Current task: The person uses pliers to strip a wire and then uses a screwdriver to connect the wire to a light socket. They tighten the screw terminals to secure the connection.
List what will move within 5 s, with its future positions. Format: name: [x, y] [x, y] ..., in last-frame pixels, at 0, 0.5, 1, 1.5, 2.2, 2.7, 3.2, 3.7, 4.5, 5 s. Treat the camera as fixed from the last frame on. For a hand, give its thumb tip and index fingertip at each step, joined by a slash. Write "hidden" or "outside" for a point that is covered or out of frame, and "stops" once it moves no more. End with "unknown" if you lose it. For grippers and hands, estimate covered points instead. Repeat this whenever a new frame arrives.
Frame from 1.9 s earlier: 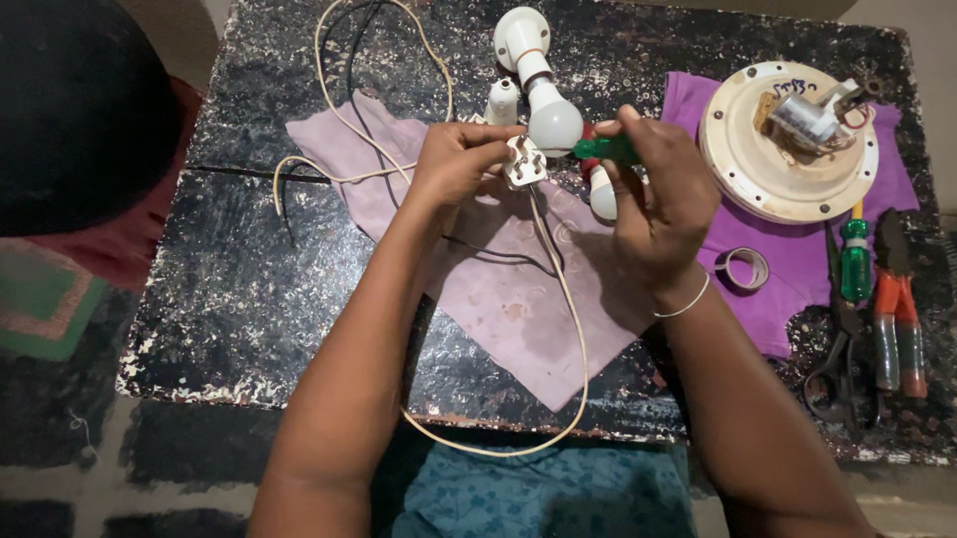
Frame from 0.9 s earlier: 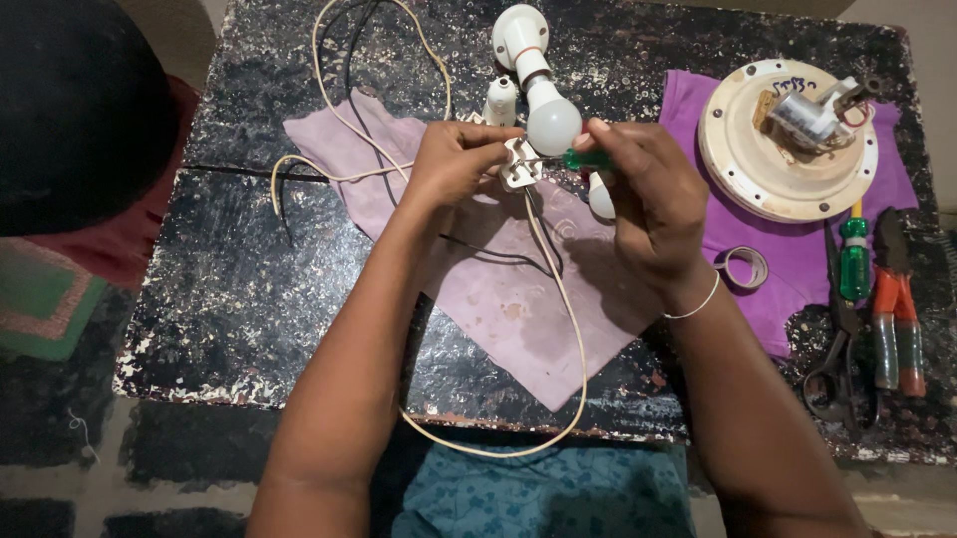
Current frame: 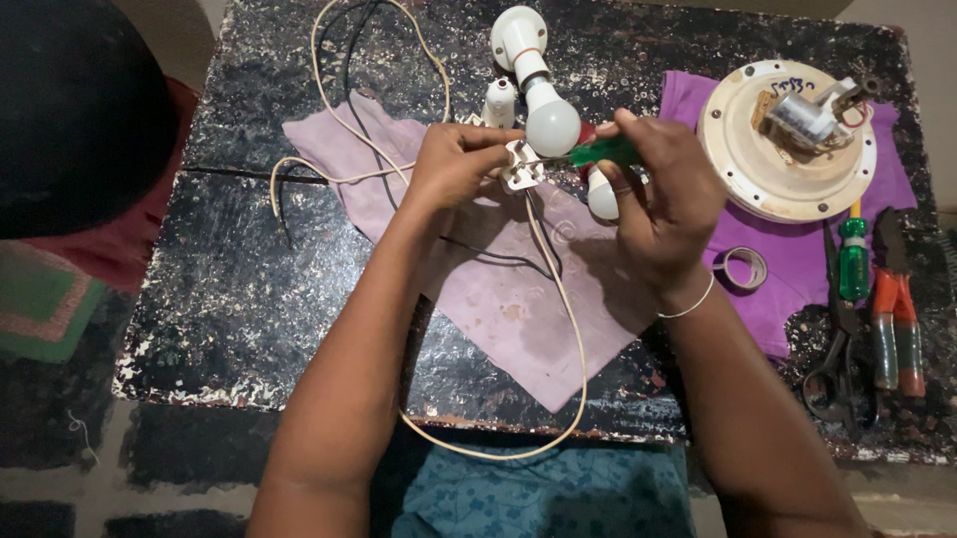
right hand: [598, 156]/[615, 114] [596, 157]/[613, 112] [595, 157]/[609, 113] [592, 161]/[602, 124] [595, 151]/[606, 115] [589, 151]/[616, 125] [585, 152]/[619, 130] [593, 149]/[617, 125] [606, 144]/[616, 95] [598, 153]/[616, 103]

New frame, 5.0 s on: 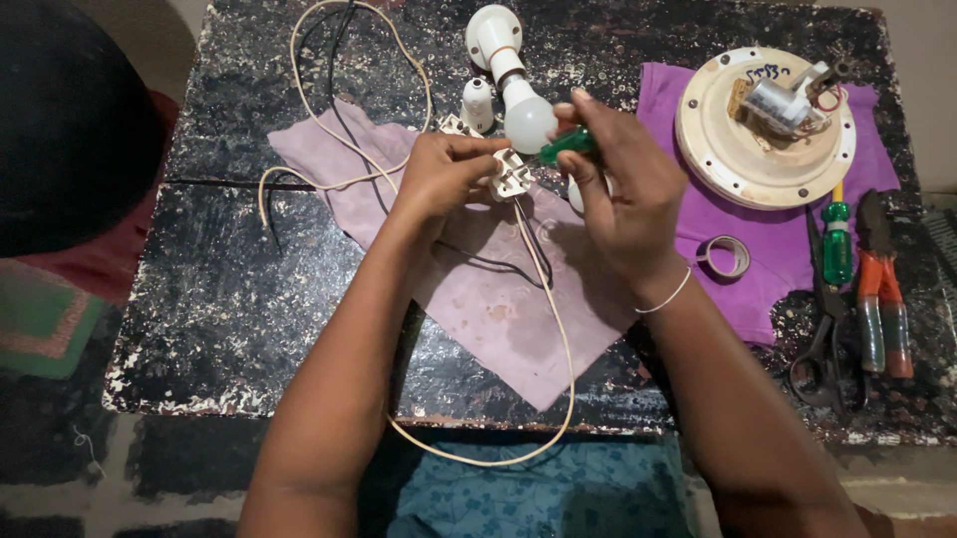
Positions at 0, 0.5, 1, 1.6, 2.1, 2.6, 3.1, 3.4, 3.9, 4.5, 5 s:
white electrical socket: [508, 173] [509, 171] [509, 167] [508, 165] [509, 165] [507, 164] [503, 160] [505, 157] [506, 161] [470, 126] [422, 101]
small green-handled screwdriver: [561, 148] [565, 146] [569, 144] [565, 147] [570, 149] [573, 152] [558, 155] [560, 152] [575, 152] [737, 92] [656, 131]
long white wire: [565, 339] [562, 338] [563, 336] [565, 335] [564, 335] [565, 334] [566, 330] [567, 328] [565, 330] [569, 309] [564, 280]
thin black wire: [489, 262] [487, 261] [487, 260] [488, 258] [487, 257] [486, 257] [486, 253] [487, 252] [484, 255] [489, 245] [472, 212]
left hand: [493, 165]/[507, 146] [495, 166]/[507, 145] [495, 163]/[505, 141] [494, 161]/[504, 137] [494, 161]/[506, 137] [495, 162]/[505, 135] [492, 157]/[500, 133] [493, 154]/[501, 131] [497, 159]/[503, 131] [453, 122]/[457, 93] [398, 100]/[398, 74]
right hand: [564, 152]/[578, 102] [567, 146]/[594, 109] [567, 140]/[588, 108] [569, 147]/[585, 106] [565, 147]/[591, 106] [562, 153]/[597, 128] [559, 154]/[571, 135] [552, 155]/[575, 129] [567, 146]/[596, 134] [732, 80]/[770, 85] [642, 130]/[682, 138]

